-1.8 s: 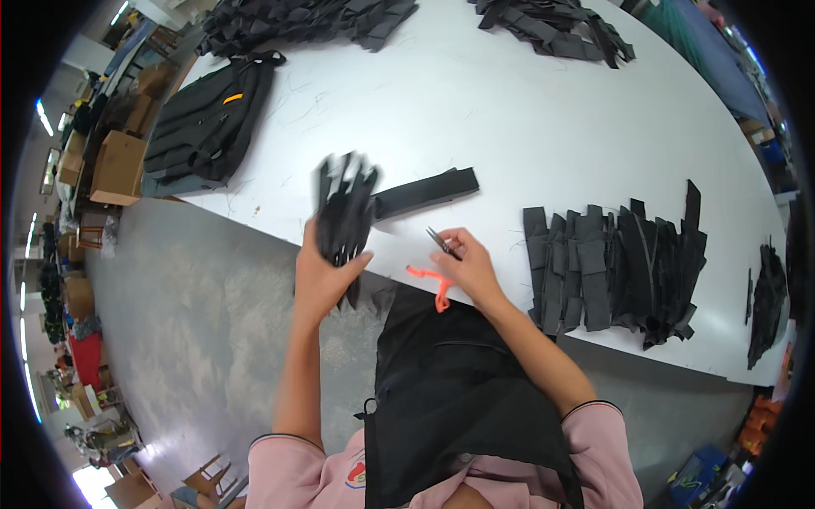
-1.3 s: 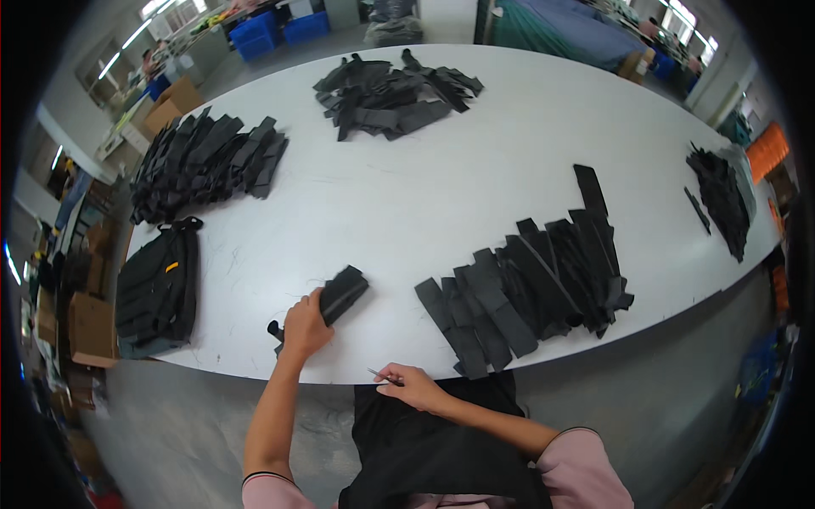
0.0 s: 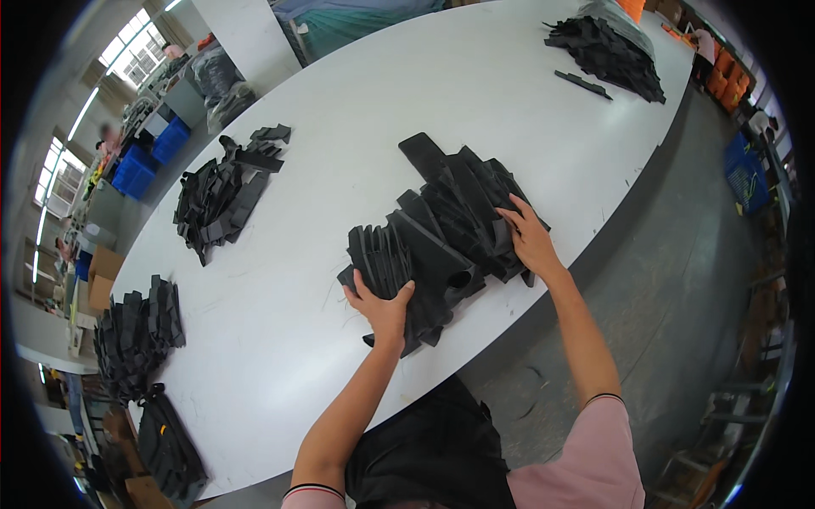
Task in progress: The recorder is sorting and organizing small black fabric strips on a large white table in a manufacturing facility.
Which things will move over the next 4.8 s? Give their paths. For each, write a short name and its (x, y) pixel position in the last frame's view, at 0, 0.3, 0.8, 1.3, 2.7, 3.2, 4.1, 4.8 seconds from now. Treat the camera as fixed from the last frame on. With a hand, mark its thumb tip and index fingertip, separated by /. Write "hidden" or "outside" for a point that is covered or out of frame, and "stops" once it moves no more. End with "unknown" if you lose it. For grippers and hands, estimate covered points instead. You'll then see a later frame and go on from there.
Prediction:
thread snips with orange cord: hidden hidden (318, 167) (263, 177) hidden hidden (328, 440) (272, 378)
bundle of dark fabric strips: (383, 274) (393, 285) (405, 289) stops
tangled heap of dark fabric strips: (227, 191) (227, 191) (227, 191) (218, 192) (210, 228) (141, 317) (187, 360) (187, 360)
looped gray fabric strip: hidden hidden hidden hidden hidden hidden (325, 443) (301, 460)
looped gray fabric strip: hidden hidden hidden hidden hidden hidden (268, 417) (246, 409)
left hand: (411, 283)/(358, 274) (397, 313)/(362, 300) (363, 338)/(364, 332) (240, 238)/(227, 213) (230, 329)/(218, 300) (252, 402)/(228, 388) (344, 441)/(324, 418) (298, 464)/(270, 460)
right hand: (508, 226)/(500, 209) (542, 199)/(536, 183) (318, 178)/(320, 182) (264, 180)/(262, 175) (265, 119)/(271, 119) (67, 283)/(84, 261) (331, 433)/(321, 433) (271, 405)/(271, 389)

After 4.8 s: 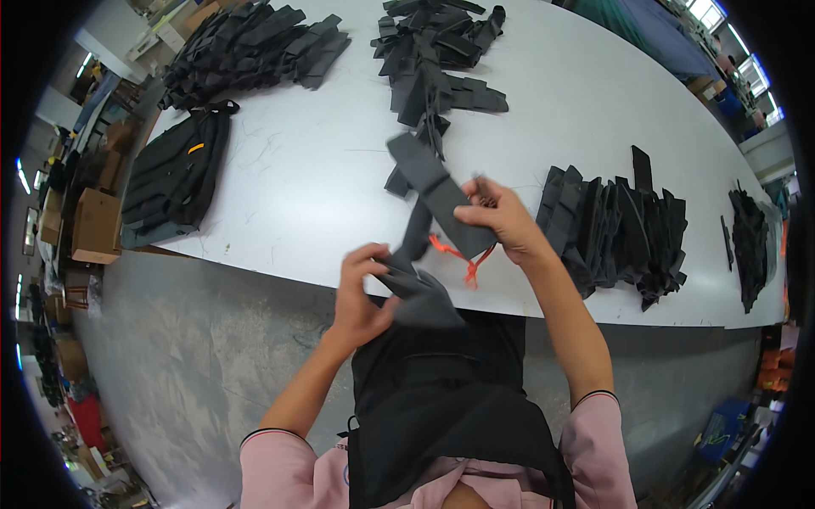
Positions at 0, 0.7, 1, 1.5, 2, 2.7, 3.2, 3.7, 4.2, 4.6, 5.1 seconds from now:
thread snips with orange cord: (483, 193) (448, 222) (449, 256) (386, 295) (362, 276) (374, 302) (394, 286) (481, 298) (556, 307) (603, 312) (553, 291)
looped gray fabric strip: (418, 293) (341, 252) (340, 273) (324, 278) (316, 280) (306, 292) (302, 285) (327, 267) (421, 277) (592, 235) (581, 235)
looped gray fabric strip: (442, 195) (416, 220) (413, 241) (373, 240) (373, 240) (373, 240) (373, 240) (407, 239) (433, 271) (593, 240) (581, 241)
fanned bunch of gray fabric strips: hidden hidden hidden hidden hidden hidden hidden hidden hidden (419, 230) (368, 230)
left hand: (395, 292)/(386, 267) (346, 259)/(342, 243) (348, 282)/(343, 265) (342, 278)/(333, 259) (337, 287)/(326, 262) (322, 290)/(317, 273) (312, 280)/(313, 264) (331, 266)/(346, 250) (398, 303)/(409, 267) (427, 254)/(396, 216) (364, 242)/(376, 217)
right hand: (454, 214)/(457, 200) (429, 233)/(434, 226) (432, 270)/(434, 258) (397, 304)/(392, 285) (372, 283)/(371, 274) (387, 305)/(383, 297) (392, 299)/(393, 283) (416, 250)/(418, 242) (461, 270)/(460, 260) (605, 294)/(600, 287) (408, 311)/(400, 295)

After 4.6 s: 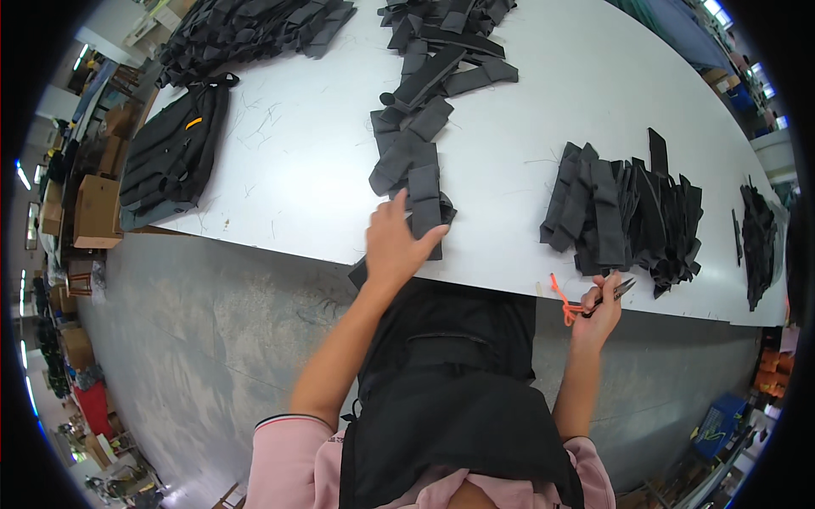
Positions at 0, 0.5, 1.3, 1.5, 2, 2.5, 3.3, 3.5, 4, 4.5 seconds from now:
thread snips with orange cord: (614, 294) (565, 271) (459, 227) (411, 248) (378, 244) (348, 241) (421, 220) (459, 215) (461, 211) (392, 219)
black fabric strip with folded end: hidden (407, 244) (453, 202) (455, 200) (455, 200) (455, 200) (455, 200) (452, 206) (469, 206) (469, 206)
fanned bunch of gray fabric strips: (424, 204) (370, 204) (341, 281) (339, 286) (341, 291) (337, 295) (310, 299) (313, 290) (313, 278) (285, 242)
left hand: (433, 230)/(400, 190) (365, 217)/(378, 190) (332, 285)/(341, 274) (330, 290)/(342, 279) (331, 294)/(343, 289) (333, 300)/(343, 290) (306, 307)/(312, 287) (309, 298)/(318, 273) (316, 279)/(329, 262) (307, 245)/(308, 229)
right hand: (617, 275)/(611, 268) (413, 289)/(404, 273) (447, 230)/(444, 207) (408, 257)/(411, 239) (365, 233)/(360, 226) (360, 248)/(355, 241) (433, 230)/(424, 208) (474, 213)/(457, 192) (481, 215)/(463, 198) (414, 213)/(379, 189)

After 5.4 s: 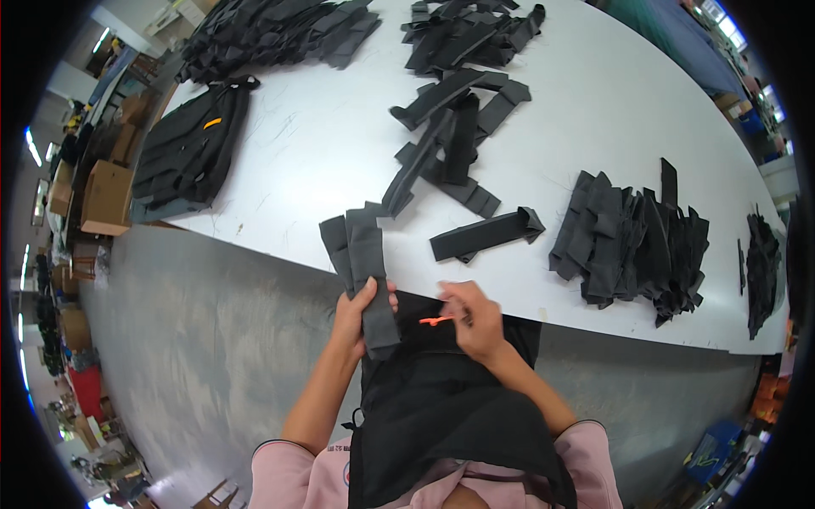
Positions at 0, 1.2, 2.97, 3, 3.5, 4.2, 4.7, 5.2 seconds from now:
thread snips with orange cord: (456, 305) (398, 255) (482, 305) (478, 302) (368, 275) (385, 283) (444, 311) (440, 297)
fanned bunch of gray fabric strips: (365, 277) (355, 316) (336, 310) (334, 311) (316, 317) (289, 320) (379, 249) (342, 300)
left hand: (375, 279)/(390, 287) (367, 325)/(375, 321) (352, 322)/(363, 304) (346, 321)/(356, 302) (319, 321)/(330, 303) (286, 334)/(302, 306) (384, 267)/(382, 223) (327, 297)/(356, 283)
right hand: (450, 312)/(441, 287) (417, 256)/(404, 246) (468, 311)/(473, 296) (467, 308)/(473, 292) (376, 286)/(370, 269) (393, 292)/(389, 277) (438, 321)/(442, 305) (433, 307)/(439, 289)

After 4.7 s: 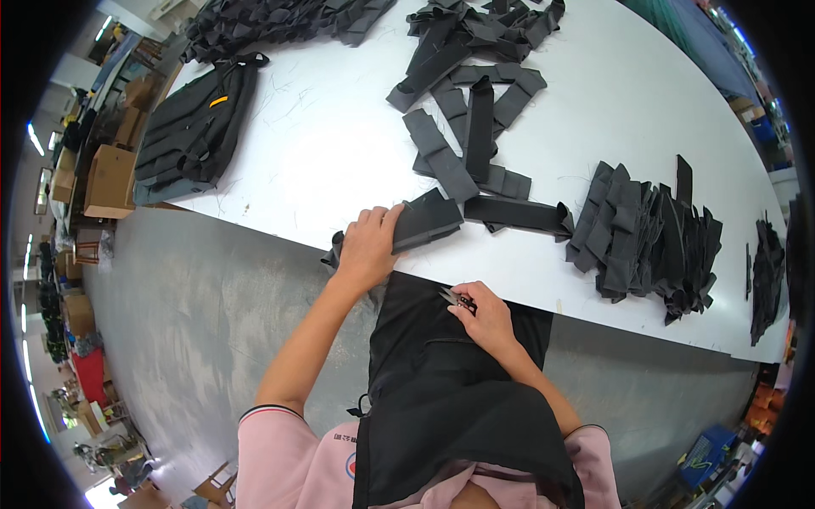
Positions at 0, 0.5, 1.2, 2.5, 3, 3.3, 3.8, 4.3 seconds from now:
thread snips with orange cord: (460, 299) (458, 285) hidden (364, 251) (408, 258) (436, 281) (444, 281) (454, 282)
tangled heap of dark fabric strips: (481, 57) (481, 57) (481, 57) (481, 57) (481, 57) (481, 57) (487, 68) (481, 88)
fanned bunch of gray fabric strips: (395, 233) (356, 285) (350, 295) (328, 316) (309, 259) (378, 188) (433, 303) (340, 276)
left hand: (399, 252)/(399, 206) (340, 282)/(371, 267) (335, 298)/(365, 278) (316, 323)/(346, 300) (330, 269)/(322, 251) (386, 207)/(382, 162) (432, 342)/(432, 285) (335, 284)/(357, 264)
right hand: (453, 309)/(457, 292) (450, 294)/(457, 277) (394, 243)/(377, 230) (384, 257)/(370, 248) (413, 268)/(410, 252) (435, 290)/(437, 271) (454, 324)/(454, 307) (454, 292)/(455, 272)

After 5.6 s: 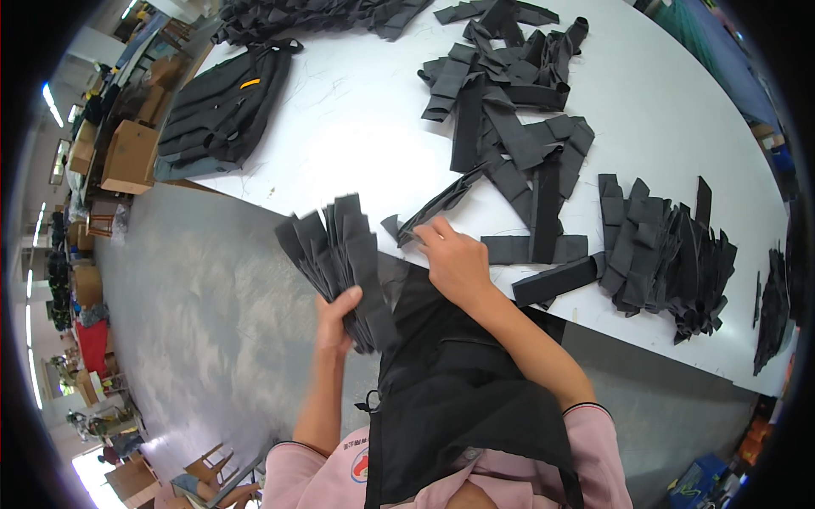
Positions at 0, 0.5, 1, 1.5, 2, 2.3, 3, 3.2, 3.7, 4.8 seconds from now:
thread snips with orange cord: hidden (467, 225) (517, 232) (564, 239) (604, 247) (598, 245) (580, 241) (461, 250) (402, 234) (441, 230)
tangled heap of dark fabric strips: (512, 95) (512, 95) (534, 80) (530, 93) (510, 106) stops
fanned bunch of gray fabric strips: (344, 271) (431, 201) (448, 128) outside (361, 281) (375, 281) (351, 278) (346, 285) (353, 286) (412, 223)
left hand: (357, 288)/(353, 261) (442, 208)/(436, 190) (469, 141)/(470, 133) outside (374, 297)/(375, 271) (388, 298)/(388, 274) (365, 294)/(367, 267) (362, 300)/(364, 275) (374, 310)/(372, 280) (401, 219)/(415, 217)
right hand: (426, 248)/(422, 233) (455, 228)/(444, 221) (515, 304)/(520, 281) (521, 202)/(521, 185) (593, 244)/(598, 230) (590, 200)/(586, 183) (579, 249)/(576, 228) (461, 266)/(465, 243) (420, 245)/(410, 236) (429, 239)/(423, 238)

